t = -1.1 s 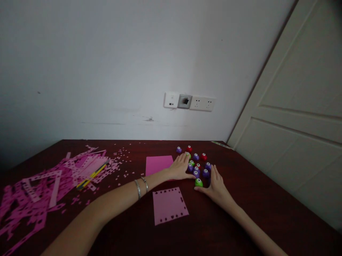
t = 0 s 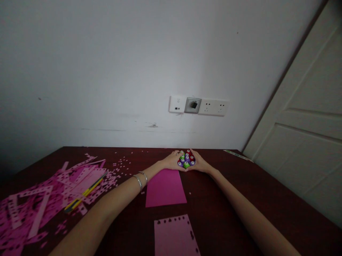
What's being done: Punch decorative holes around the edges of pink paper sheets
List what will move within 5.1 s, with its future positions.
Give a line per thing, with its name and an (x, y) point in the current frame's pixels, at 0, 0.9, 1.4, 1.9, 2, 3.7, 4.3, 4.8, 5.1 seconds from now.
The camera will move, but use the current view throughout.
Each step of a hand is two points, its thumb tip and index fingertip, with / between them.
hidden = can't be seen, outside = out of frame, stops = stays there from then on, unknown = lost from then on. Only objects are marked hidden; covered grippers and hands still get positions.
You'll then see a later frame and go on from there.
green craft punch: (186, 165) (169, 160) stops
green craft punch: (183, 158) (168, 151) stops
red craft punch: hidden hidden hidden (158, 145) (159, 146) (153, 157) stops
red craft punch: hidden hidden hidden (177, 147) (178, 147) (187, 158) stops
red craft punch: hidden hidden hidden hidden hidden (174, 139) (175, 146) (175, 153) (175, 153)
red craft punch: hidden hidden hidden hidden hidden (183, 141) (184, 148) (183, 153) (183, 153)
purple craft punch: (180, 164) (161, 161) stops
left hand: (186, 173)/(186, 153) (163, 155)/(162, 152) (163, 157)/(159, 159) (157, 143)/(160, 147) (157, 144)/(160, 148) (175, 139)/(177, 142) (176, 148)/(176, 149) (174, 148)/(175, 146) (157, 161)/(157, 164)
right hand: (187, 170)/(189, 149) (169, 160)/(170, 154) (175, 156)/(177, 158) (178, 146)/(176, 150) (179, 145)/(176, 149) (184, 141)/(181, 143) (182, 146)/(184, 148) (184, 151)/(185, 150) (172, 177)/(177, 173)

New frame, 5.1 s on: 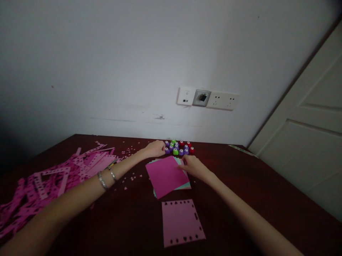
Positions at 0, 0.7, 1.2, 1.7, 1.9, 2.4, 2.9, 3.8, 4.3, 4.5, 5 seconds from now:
stack of colored paper with magenta top sheet: (167, 176) (166, 173) (171, 165) (177, 154) (180, 157) (178, 157) (180, 158) (177, 171) stops
left hand: (164, 151)/(164, 153) (165, 161)/(162, 162) (167, 158)/(168, 155) (165, 155)/(168, 143) (169, 158)/(169, 150) (165, 158)/(168, 153) (167, 160)/(169, 154) (166, 173)/(166, 159) (166, 174)/(168, 171) (155, 168)/(157, 169) (103, 176)/(98, 176)
right hand: (178, 166)/(182, 163) (175, 176)/(181, 167) (179, 165)/(186, 151) (186, 158)/(185, 155) (186, 160)/(186, 157) (190, 164)/(188, 156) (192, 165)/(191, 158) (190, 173)/(189, 166) (187, 173)/(188, 172) (185, 170)/(188, 171) (171, 176)/(171, 178)

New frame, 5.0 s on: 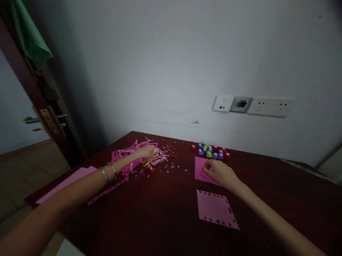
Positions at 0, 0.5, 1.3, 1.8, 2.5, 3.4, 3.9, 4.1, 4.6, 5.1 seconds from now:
yellow utility knife: (152, 159) (162, 152) (184, 138) (240, 163) (246, 197) (228, 197) (226, 196) stops
right hand: (205, 168)/(206, 171) (212, 168)/(211, 170) (203, 160)/(201, 149) (234, 167)/(231, 167) (247, 202)/(240, 193) (232, 204)/(221, 192) (230, 207)/(219, 193) unknown

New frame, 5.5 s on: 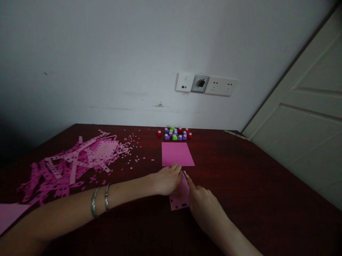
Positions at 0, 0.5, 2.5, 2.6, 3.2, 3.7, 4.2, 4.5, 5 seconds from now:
light pink sheet with punched edges: (180, 191) (180, 191) (180, 190) (179, 191) (190, 225) (179, 190) (182, 189) stops
yellow utility knife: (187, 177) (188, 181) hidden (211, 203) (212, 192) (199, 183) (194, 184) stops
left hand: (177, 184)/(182, 176) (176, 183)/(182, 176) (185, 194)/(177, 177) (184, 186)/(174, 175) (177, 227)/(181, 219) (178, 195)/(177, 186) (183, 194)/(182, 184) (184, 194)/(183, 182) (184, 194)/(184, 182)
right hand: (197, 196)/(188, 177) (200, 202)/(188, 181) unknown

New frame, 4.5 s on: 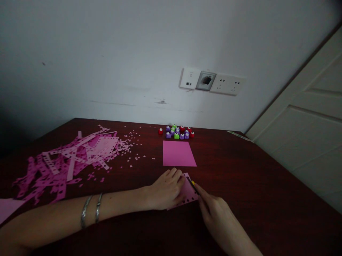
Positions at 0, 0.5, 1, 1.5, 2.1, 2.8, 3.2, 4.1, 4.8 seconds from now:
light pink sheet with punched edges: (183, 191) (183, 191) (182, 191) (183, 191) (173, 204) (181, 193) (184, 190) stops
yellow utility knife: (194, 185) (193, 185) (196, 192) (200, 202) (218, 197) (198, 188) (194, 184) stops
left hand: (185, 196)/(184, 183) (184, 196)/(185, 183) (185, 194)/(184, 185) (186, 195)/(185, 184) (178, 183)/(181, 183) (182, 205)/(183, 186) (185, 200)/(185, 183) (183, 198)/(186, 179) (183, 195)/(185, 180)
right hand: (203, 198)/(191, 183) (203, 202)/(190, 183) (211, 219)/(196, 195) (216, 236)/(198, 205) (228, 217)/(216, 192) (206, 202)/(195, 184) (201, 198)/(191, 183) (201, 200)/(190, 179) (202, 203)/(191, 182)

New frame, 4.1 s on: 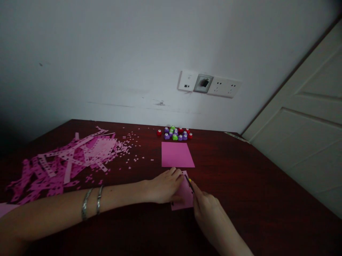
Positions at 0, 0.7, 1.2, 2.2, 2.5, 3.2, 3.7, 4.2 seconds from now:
yellow utility knife: (191, 183) (190, 184) (193, 194) (219, 201) (233, 204) (190, 166) (88, 155) hidden
left hand: (182, 199)/(185, 180) (182, 196)/(184, 181) (184, 200)/(183, 182) (185, 204)/(184, 182) (187, 167)/(188, 165) (189, 159)/(190, 160) (102, 145)/(102, 144) unknown
right hand: (200, 200)/(189, 180) (201, 204)/(190, 183) (207, 222)/(193, 194) unknown

